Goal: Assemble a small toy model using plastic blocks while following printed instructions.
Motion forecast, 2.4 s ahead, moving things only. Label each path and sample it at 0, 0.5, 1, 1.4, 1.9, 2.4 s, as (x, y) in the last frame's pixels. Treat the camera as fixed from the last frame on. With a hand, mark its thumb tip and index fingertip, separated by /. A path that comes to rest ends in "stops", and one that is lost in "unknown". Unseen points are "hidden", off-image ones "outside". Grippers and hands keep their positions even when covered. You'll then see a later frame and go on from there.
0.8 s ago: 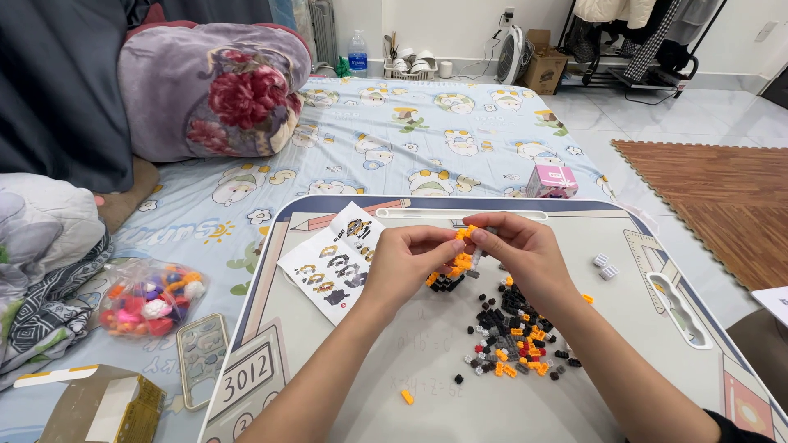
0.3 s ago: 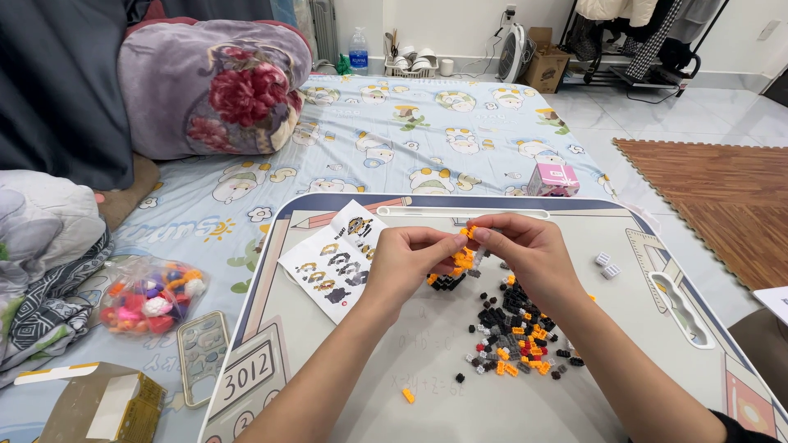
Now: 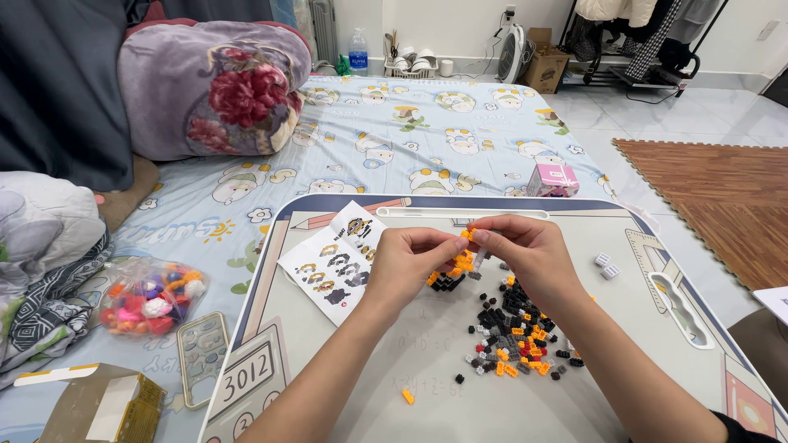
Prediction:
small orange block assembly: (467, 234) (466, 237) (452, 213) (452, 228) stops
left hand: (466, 244)/(465, 241) (464, 248)/(466, 249) (461, 301)/(436, 239) (470, 306)/(432, 258) (453, 294)/(449, 239) (470, 278)/(437, 250)
right hand: (475, 233)/(469, 223) (466, 238)/(462, 224) (463, 210)/(468, 203) (450, 264)/(465, 242) (469, 287)/(438, 232) (464, 266)/(453, 242)

